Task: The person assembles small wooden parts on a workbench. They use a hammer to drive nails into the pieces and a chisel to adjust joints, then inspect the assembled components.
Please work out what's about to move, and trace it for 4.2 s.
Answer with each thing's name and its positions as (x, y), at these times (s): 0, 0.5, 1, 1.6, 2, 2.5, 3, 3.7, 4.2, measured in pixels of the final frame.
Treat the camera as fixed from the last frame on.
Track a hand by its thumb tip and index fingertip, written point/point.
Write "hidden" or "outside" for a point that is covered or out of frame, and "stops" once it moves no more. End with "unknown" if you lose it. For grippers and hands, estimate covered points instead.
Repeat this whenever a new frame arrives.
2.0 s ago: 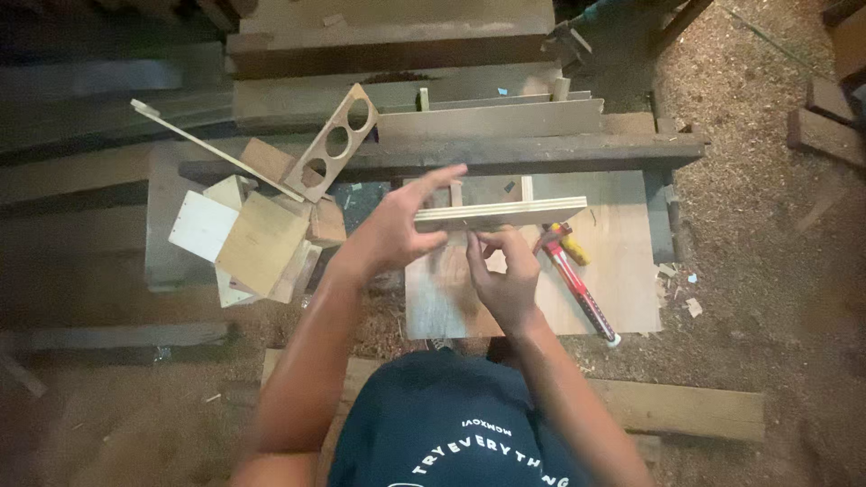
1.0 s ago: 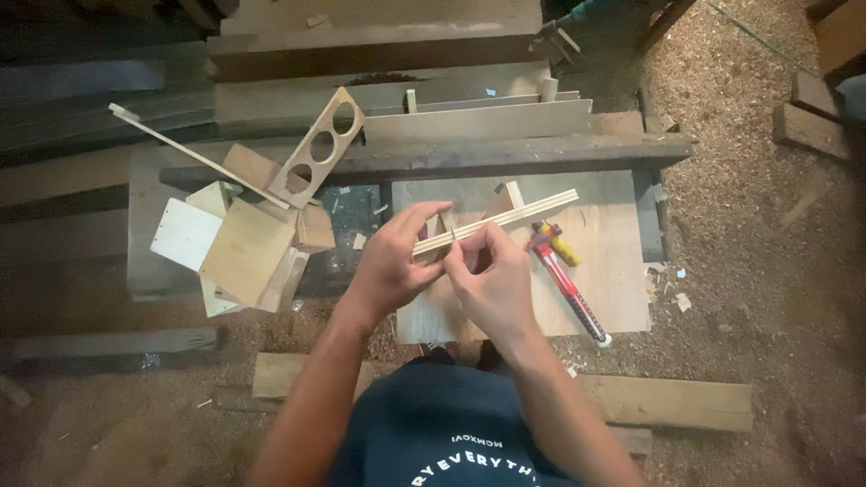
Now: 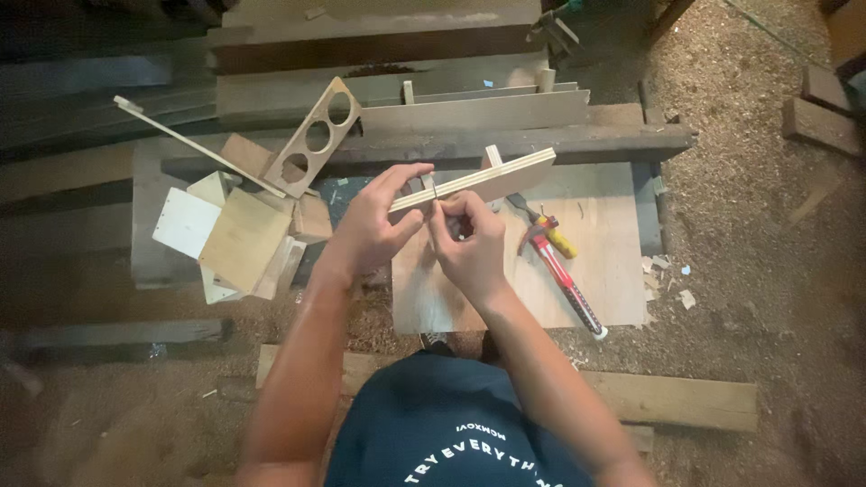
plywood assembly with two rails: (476, 181) (470, 168) (469, 168) (468, 165) (469, 162) (468, 159) (466, 163) (458, 162) (457, 163)
left hand: (422, 216)/(428, 166) (424, 199)/(427, 155) (435, 192)/(425, 156) (433, 192)/(422, 153) (434, 190)/(423, 148) (429, 193)/(421, 143) (422, 205)/(421, 148) (415, 210)/(416, 148) (413, 212)/(415, 149)
right hand: (434, 206)/(443, 216) (429, 203)/(446, 209) (428, 203)/(444, 206) (433, 203)/(440, 198) (434, 197)/(439, 195) (434, 203)/(435, 197) (436, 202)/(438, 198) (426, 204)/(432, 206) (426, 210)/(431, 213)

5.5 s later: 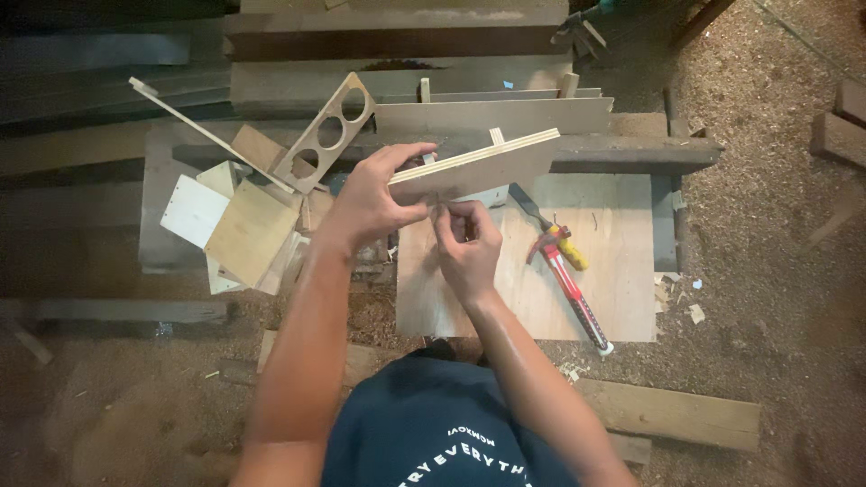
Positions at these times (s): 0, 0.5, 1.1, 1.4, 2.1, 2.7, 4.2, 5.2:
plywood assembly with two rails: (475, 165) (476, 167) (475, 165) (475, 165) (473, 167) (469, 171) (443, 251) (452, 256)
left hand: (425, 210)/(432, 146) (430, 211)/(433, 148) (429, 208)/(431, 147) (430, 206)/(433, 147) (428, 208)/(430, 147) (427, 210)/(430, 165) (423, 216)/(405, 200) (434, 217)/(414, 208)

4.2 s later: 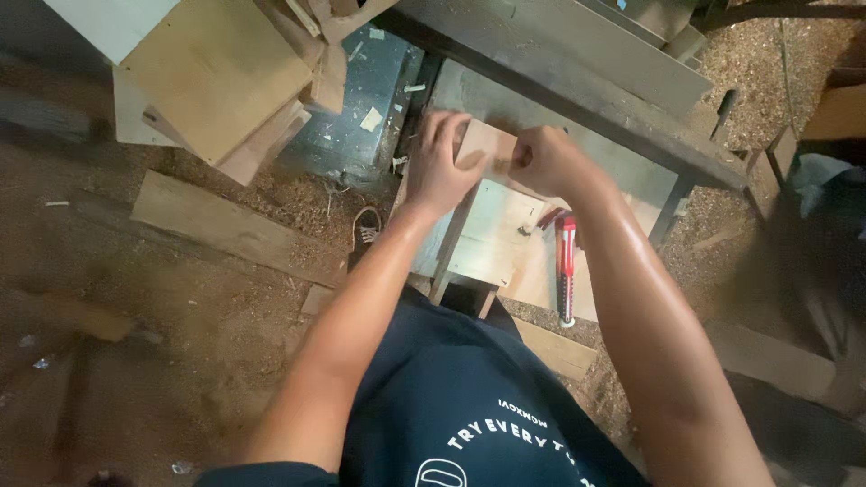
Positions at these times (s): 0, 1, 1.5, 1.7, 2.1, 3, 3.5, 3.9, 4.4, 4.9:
red claw hammer: (564, 262) (564, 262) (564, 262) (564, 262) (564, 262) (591, 271) (532, 219) (542, 212) (535, 212) (532, 216)
left hand: (482, 158)/(467, 125) (487, 158)/(463, 132) (499, 171)/(493, 156) (494, 169)/(497, 160) (498, 168)/(497, 158) (505, 162)/(506, 152) (501, 173)/(501, 160) stops
right hand: (508, 171)/(521, 163) (499, 165)/(519, 162) (513, 172)/(512, 164) (503, 171)/(513, 161) (530, 158)/(538, 152) (585, 266)/(584, 273) (544, 227)/(532, 239) (549, 225)/(535, 236) (545, 224)/(537, 234) (540, 228)/(537, 228)

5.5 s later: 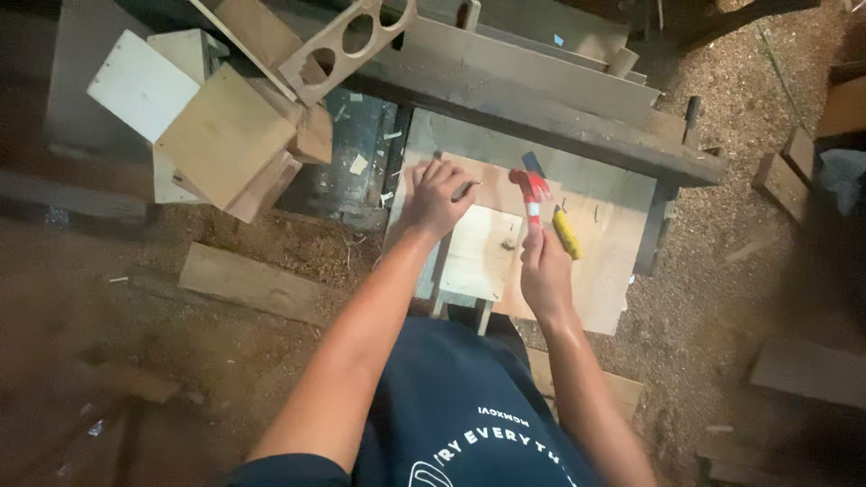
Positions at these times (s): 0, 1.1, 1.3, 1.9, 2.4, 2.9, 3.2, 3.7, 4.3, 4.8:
plywood assembly with two rails: (480, 237) (477, 221) (476, 219) (473, 189) (475, 190) (476, 190) (476, 189) (474, 189) (478, 188) (471, 186)
red claw hammer: (536, 227) (568, 297) (563, 292) (555, 288) (555, 246) (576, 214) (566, 214) (558, 219) (576, 212) (542, 211)
small metal nail: (478, 183) hidden hidden (519, 176) stops
left hand: (476, 190)/(474, 183) (475, 245)/(465, 172) (476, 267)/(478, 189) (460, 228)/(489, 170) (464, 230)/(496, 166) (465, 231)/(497, 164) (466, 230)/(495, 165) (506, 204)/(482, 155) (507, 202)/(482, 153) (501, 199)/(478, 152)
right hand: (535, 230)/(527, 248) (569, 292)/(549, 304) (562, 288)/(543, 300) (551, 288)/(535, 297) (550, 245)/(533, 252) (572, 216)/(553, 240) (558, 218)/(552, 230) (555, 226)/(546, 243) (563, 213)/(569, 198) (535, 212)/(530, 224)

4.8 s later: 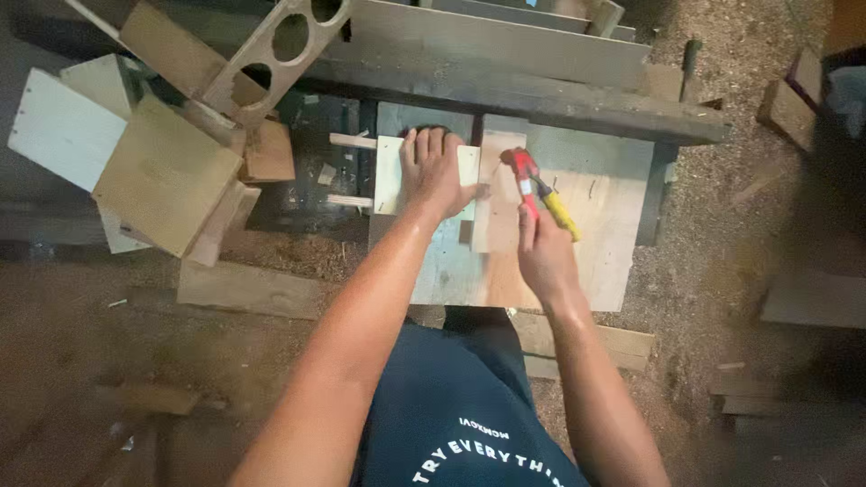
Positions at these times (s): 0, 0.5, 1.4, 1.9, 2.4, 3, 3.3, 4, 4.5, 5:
red claw hammer: (530, 208) (543, 230) (544, 211) (552, 211) (536, 198) (543, 212) (560, 201) (538, 229) (528, 244) (529, 249)
left hand: (485, 191)/(454, 139) (487, 195)/(454, 138) (486, 191)/(453, 136) (489, 190)/(455, 132) (487, 189)/(455, 134) (484, 187)/(452, 133) (486, 184)/(455, 130) (486, 147)/(452, 123) (491, 130)/(463, 133) (506, 128)/(472, 139)
right hand: (523, 208)/(519, 219) (535, 220)/(533, 211) (537, 221)/(541, 228) (538, 211)/(535, 203) (525, 200)/(532, 209) (537, 217)/(537, 225) (550, 211)/(548, 212) (527, 230)/(520, 253) (522, 245)/(515, 262) (522, 244)/(516, 260)

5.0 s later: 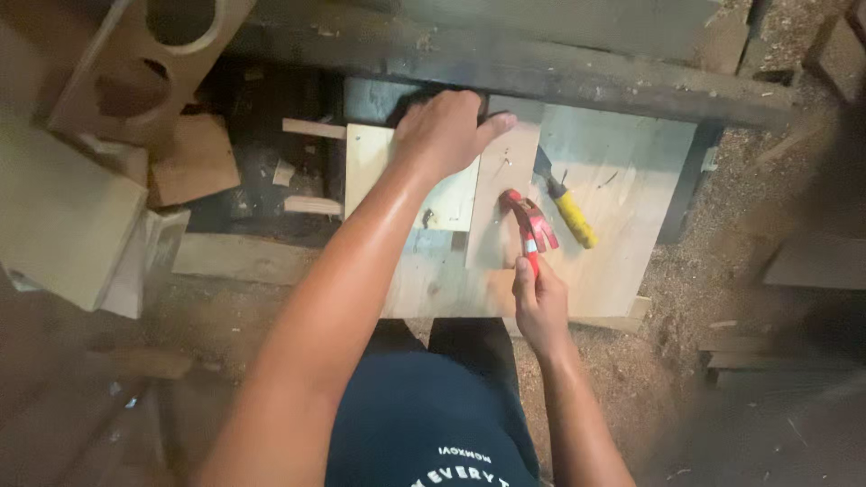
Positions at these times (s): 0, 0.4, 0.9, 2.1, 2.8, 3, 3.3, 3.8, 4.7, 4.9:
plywood assembly with two rails: (437, 180) (440, 172) (444, 174) (449, 163) (444, 171) (445, 168) (444, 161) (439, 167) (438, 178) (436, 180)
red claw hammer: (530, 261) (540, 235) (575, 250) (553, 224) (552, 210) (556, 224) (577, 235) (559, 213) (528, 212) (536, 212)
left hand: (512, 118)/(470, 125) (516, 115)/(474, 123) (516, 110)/(482, 110) (513, 107)/(481, 105) (513, 106)/(481, 104) (509, 103)/(477, 103) (509, 103)/(477, 98) (512, 102)/(480, 100) (437, 147)/(413, 128) (439, 145)/(419, 135)
right hand: (523, 256)/(515, 271) (531, 235)/(529, 246) (560, 233)/(544, 247) (539, 220)/(531, 218) (540, 219)/(534, 248) (551, 199)/(546, 207) (562, 217)/(542, 223) (544, 210)/(530, 216) (526, 218)/(512, 243) (536, 217)/(517, 246)

